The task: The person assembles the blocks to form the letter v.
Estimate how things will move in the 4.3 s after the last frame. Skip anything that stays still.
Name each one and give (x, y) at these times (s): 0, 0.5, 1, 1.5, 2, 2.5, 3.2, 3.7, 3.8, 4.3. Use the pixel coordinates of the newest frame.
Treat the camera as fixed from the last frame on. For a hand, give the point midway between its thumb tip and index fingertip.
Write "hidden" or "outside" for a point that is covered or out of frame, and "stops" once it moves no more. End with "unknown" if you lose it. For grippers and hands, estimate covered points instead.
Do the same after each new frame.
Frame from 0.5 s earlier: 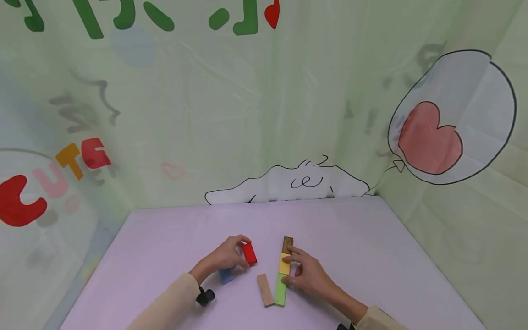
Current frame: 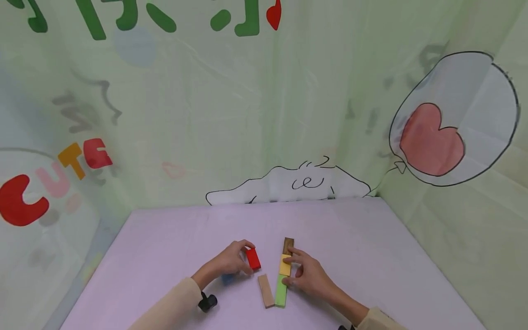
left hand: (266, 259) (268, 264) (270, 265) (270, 265) (271, 265) (270, 266) (271, 266) (268, 261) (265, 257) (247, 264)

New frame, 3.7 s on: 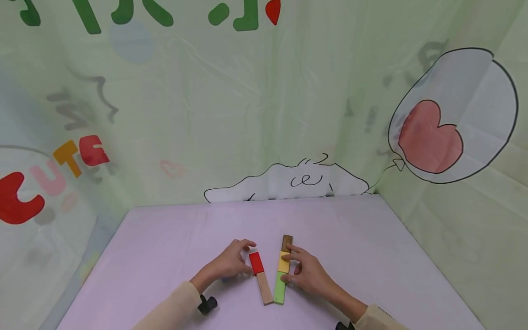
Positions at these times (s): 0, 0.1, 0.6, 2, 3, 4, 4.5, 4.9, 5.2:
blue block: (227, 280) (227, 280) (227, 280) (222, 268) (224, 253) (241, 246) (248, 243) stops
left hand: (267, 258) (264, 255) (246, 262) (236, 270) (238, 254) (254, 247) (261, 244) stops

